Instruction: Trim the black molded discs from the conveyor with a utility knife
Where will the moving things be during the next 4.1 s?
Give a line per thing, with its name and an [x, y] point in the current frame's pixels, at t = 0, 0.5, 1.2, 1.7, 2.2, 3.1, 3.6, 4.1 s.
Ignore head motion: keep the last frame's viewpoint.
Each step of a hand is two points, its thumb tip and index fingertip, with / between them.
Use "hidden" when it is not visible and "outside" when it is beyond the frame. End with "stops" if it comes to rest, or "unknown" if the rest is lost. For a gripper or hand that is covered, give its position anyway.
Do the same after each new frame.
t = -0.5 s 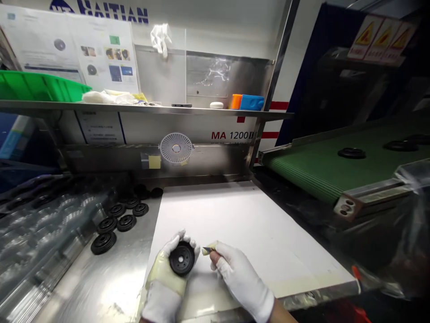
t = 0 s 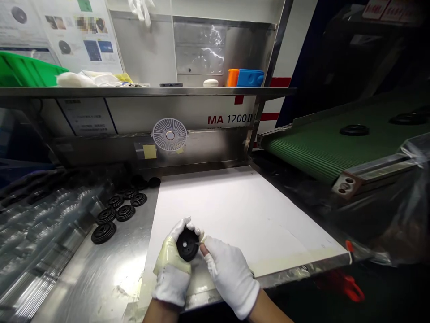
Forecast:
black molded disc: [187, 244] [189, 242] [189, 239] [189, 241] [189, 242] [183, 251] [182, 252] [185, 248]
utility knife: [202, 245] [200, 249] [195, 252] [201, 246] [202, 248] [194, 259] [192, 263] [195, 256]
left hand: [187, 221]/[187, 219] [192, 228]/[187, 220] [186, 223]/[184, 218] [190, 222]/[187, 220] [186, 224]/[188, 216] [178, 235]/[180, 220] [179, 235]/[181, 221] [182, 230]/[184, 216]
right hand: [205, 244]/[204, 252] [204, 250]/[204, 258] [200, 252]/[200, 262] [204, 249]/[202, 255] [206, 252]/[203, 256] [200, 263]/[197, 269] [198, 265]/[195, 272] [202, 260]/[198, 267]

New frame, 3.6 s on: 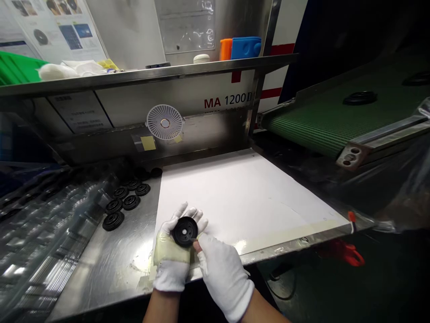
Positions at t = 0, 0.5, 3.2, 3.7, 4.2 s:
black molded disc: [185, 231] [182, 230] [192, 238] [155, 220] [124, 205]
utility knife: [195, 240] [197, 235] [300, 235] [318, 143] [330, 81]
black molded disc: [359, 98] [359, 98] [359, 98] [336, 101] [320, 103]
left hand: [181, 217]/[182, 205] [183, 212]/[185, 200] [173, 215]/[176, 211] unknown
right hand: [201, 242]/[199, 248] [203, 237]/[201, 244] [289, 214]/[285, 223] unknown

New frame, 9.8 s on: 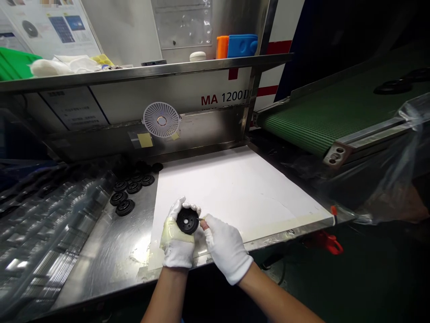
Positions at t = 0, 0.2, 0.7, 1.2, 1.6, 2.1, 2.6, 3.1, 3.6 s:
utility knife: [202, 220] [199, 224] [197, 226] [199, 225] [200, 227] stops
right hand: [203, 223]/[203, 231] [201, 227]/[200, 233] [199, 228]/[198, 234] [202, 229]/[200, 231] [202, 229]/[200, 231] [202, 230]/[200, 234] [202, 232]/[200, 235] [202, 234]/[201, 240] [202, 234]/[200, 239]

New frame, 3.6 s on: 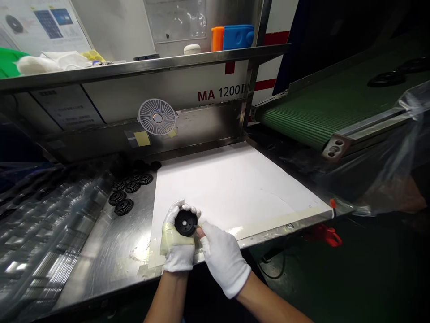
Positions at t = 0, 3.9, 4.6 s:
utility knife: [198, 227] [273, 247] hidden
black molded disc: [185, 223] [200, 237] [204, 248]
left hand: [180, 206]/[182, 203] [191, 219]/[202, 216] [193, 233]/[208, 226]
right hand: [201, 231]/[199, 236] [280, 229]/[270, 214] unknown

